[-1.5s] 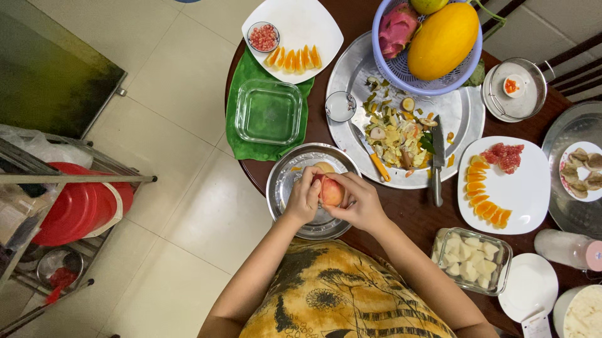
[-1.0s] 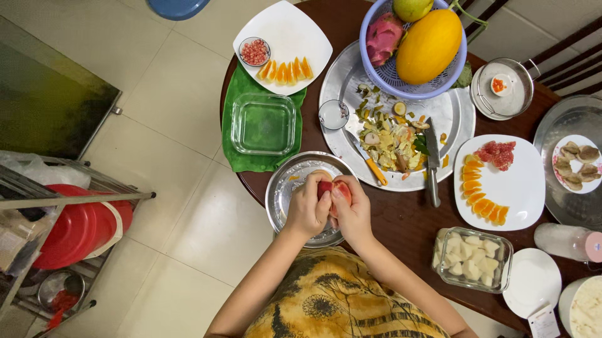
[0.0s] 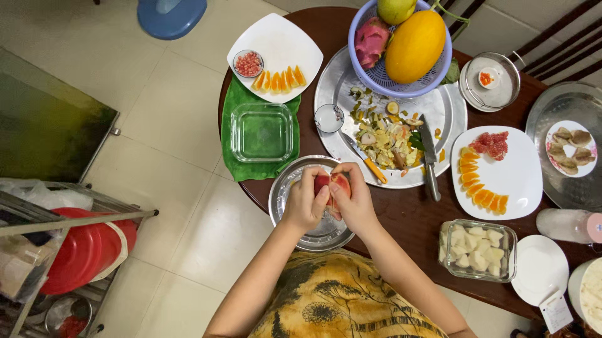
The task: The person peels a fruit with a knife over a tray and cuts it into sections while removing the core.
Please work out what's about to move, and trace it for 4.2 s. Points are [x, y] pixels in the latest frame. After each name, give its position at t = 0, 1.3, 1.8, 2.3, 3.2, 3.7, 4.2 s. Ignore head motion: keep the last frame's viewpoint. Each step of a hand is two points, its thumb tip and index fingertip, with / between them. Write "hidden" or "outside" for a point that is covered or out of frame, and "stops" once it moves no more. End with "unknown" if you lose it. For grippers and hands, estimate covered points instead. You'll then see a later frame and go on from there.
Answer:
peach half with the pit: [340, 186] [320, 190] hidden hidden hidden [334, 218] [338, 210]
peach half with hollow center: [322, 184] [309, 188] hidden hidden [319, 207] [322, 208] [326, 206]
left hand: [327, 187]/[323, 174] [316, 190]/[310, 183] [316, 202]/[312, 194] [317, 210]/[314, 204] [328, 202]/[322, 203] [328, 203]/[325, 205] [332, 201]/[328, 200]
right hand: [333, 181]/[335, 173] [314, 197]/[325, 180] [320, 208]/[324, 189] [321, 215]/[324, 199] [330, 209]/[335, 197] [331, 211]/[334, 198] [336, 208]/[336, 194]

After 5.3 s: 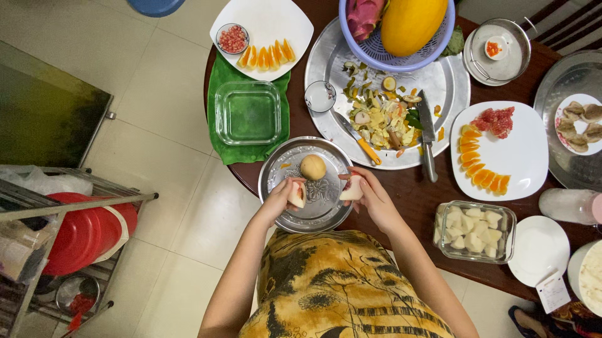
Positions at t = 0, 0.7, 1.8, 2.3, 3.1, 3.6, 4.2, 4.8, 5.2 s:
peach half with the pit: [352, 190] [354, 182] [326, 162] [340, 146] [381, 148] [377, 146] [367, 149] [357, 148] [349, 149]
small knife with orange handle: [358, 139] [358, 139] [357, 138] [387, 138] [381, 182] [378, 179] [365, 176] [363, 171] [353, 168]
left hand: [289, 178]/[303, 181] [319, 189]/[318, 174] [309, 162]/[321, 153] [322, 140]/[344, 131] [356, 127]/[388, 135] [343, 126]/[382, 137] [343, 137]/[371, 145] [323, 142]/[360, 139] [323, 134]/[355, 141]
right hand: [362, 179]/[350, 170] [368, 174]/[356, 163] [365, 155]/[373, 143] [395, 151]/[382, 149] [399, 191]/[400, 160] [393, 185]/[394, 157] [382, 184]/[385, 155] [376, 179]/[379, 146] [366, 177]/[370, 145]

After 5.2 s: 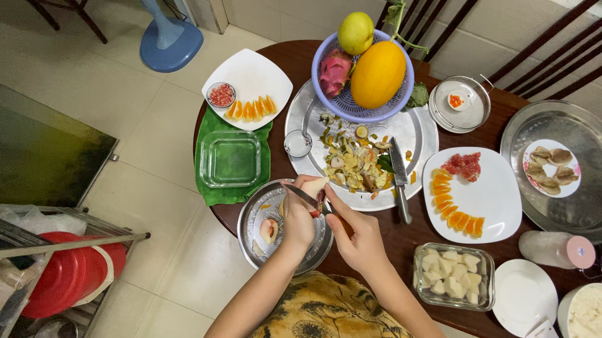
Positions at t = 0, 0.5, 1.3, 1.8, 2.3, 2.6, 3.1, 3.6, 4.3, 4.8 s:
peach half with the pit: [314, 191] [317, 186] [321, 189] [327, 198] [328, 192] [331, 197] [329, 196] [323, 210] [322, 214] [323, 216]
small knife with orange handle: [322, 208] [324, 204] [328, 205] [332, 214] [360, 205] [356, 212] [338, 219] [335, 237] [335, 237] [338, 233]
left hand: [289, 178]/[321, 184] [284, 184]/[318, 179] [298, 186]/[314, 176] [307, 182]/[333, 190] [306, 182]/[327, 173] [307, 189]/[323, 182] [312, 209]/[323, 182] [309, 231]/[323, 191] [314, 241]/[322, 198] [326, 249]/[316, 200]
right hand: [328, 217]/[331, 188] [330, 213]/[332, 183] [332, 210]/[333, 185] [341, 220]/[343, 188] [369, 215]/[366, 187] [364, 222]/[364, 192] [349, 232]/[369, 191] [348, 245]/[355, 197] [345, 245]/[350, 199] [350, 241]/[357, 196]

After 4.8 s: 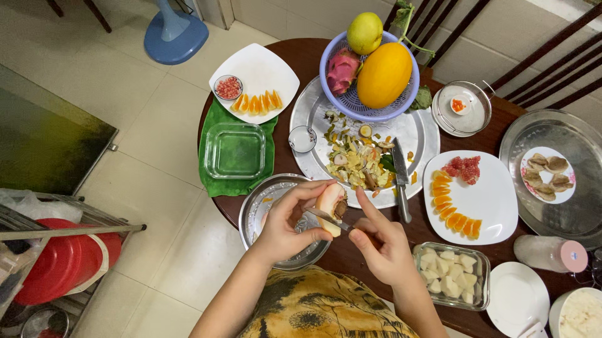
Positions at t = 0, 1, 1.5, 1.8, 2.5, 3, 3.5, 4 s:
peach half with the pit: [330, 207] [348, 210] [339, 214] [337, 213] [353, 212] [383, 168] [381, 151] [340, 157]
small knife with orange handle: [342, 225] [346, 222] [341, 225] [351, 226] [387, 187] [411, 159] [404, 140] [400, 164]
left hand: [332, 239]/[324, 190] [332, 230]/[344, 200] [333, 237]/[337, 199] [330, 231]/[336, 200] [343, 199]/[354, 208] [377, 180]/[378, 174] [383, 173]/[375, 150] [338, 166]/[338, 162]
right hand: [354, 234]/[362, 190] [354, 231]/[363, 193] [352, 231]/[349, 198] [355, 228]/[344, 201] [363, 214]/[365, 203] [391, 168]/[389, 166] [382, 155]/[387, 143] [383, 167]/[381, 162]

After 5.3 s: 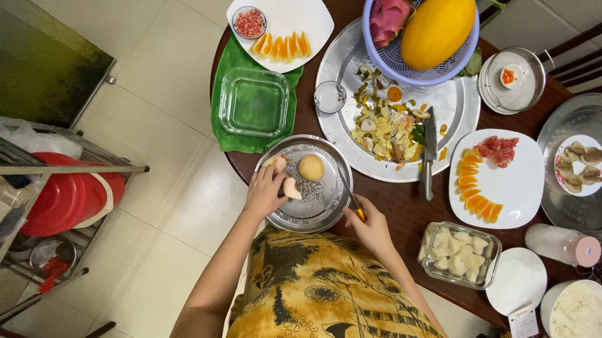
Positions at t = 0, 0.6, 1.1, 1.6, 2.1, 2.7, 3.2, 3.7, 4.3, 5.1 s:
peach half with hollow center: [292, 189] [307, 197] [347, 203] [352, 205] [351, 204] [361, 205] [367, 208] [370, 207] [357, 195] [376, 201]
small knife with orange handle: [353, 198] [344, 203] [363, 224] [368, 229] [365, 227] [372, 219] [379, 219] [379, 217] [397, 206] [389, 217]
left hand: [286, 197]/[286, 176] [306, 209]/[310, 182] [343, 225]/[353, 183] [347, 226]/[357, 186] [346, 226]/[356, 187] [356, 224]/[363, 185] [365, 229]/[366, 196] [369, 225]/[372, 189] [360, 210]/[359, 174] [357, 199]/[372, 187]
right hand: [346, 210]/[354, 195] [349, 209]/[346, 196] [372, 229]/[366, 198] [377, 236]/[372, 206] [377, 232]/[372, 203] [382, 225]/[380, 195] [388, 224]/[387, 198] [389, 225]/[390, 194] [409, 223]/[406, 191] [396, 221]/[400, 184]

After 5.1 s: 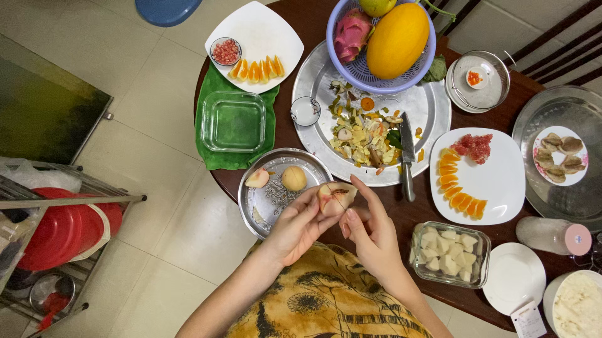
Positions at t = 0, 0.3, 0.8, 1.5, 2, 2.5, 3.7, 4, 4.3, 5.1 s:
peach half with hollow center: [336, 198] [329, 191] [326, 191] [334, 199] [334, 198] [339, 206] [330, 200] stops
small knife with orange handle: [344, 210] [333, 209] [333, 211] [341, 215] [343, 216] [343, 226] [337, 215] [335, 213] [339, 210] [337, 208]
left hand: [314, 196]/[331, 185] [317, 201]/[323, 175] [321, 210]/[319, 176] [327, 219]/[332, 182] [333, 223]/[330, 181] [328, 225]/[339, 188] [334, 228]/[320, 189] [330, 224]/[324, 187] [336, 225]/[326, 190] [330, 222]/[323, 187]
right hand: [349, 213]/[352, 179] [343, 219]/[350, 182] [343, 220]/[345, 185] [350, 226]/[347, 194] [351, 226]/[348, 194] [352, 235]/[345, 204] [348, 224]/[348, 195] [348, 223]/[346, 194] stops

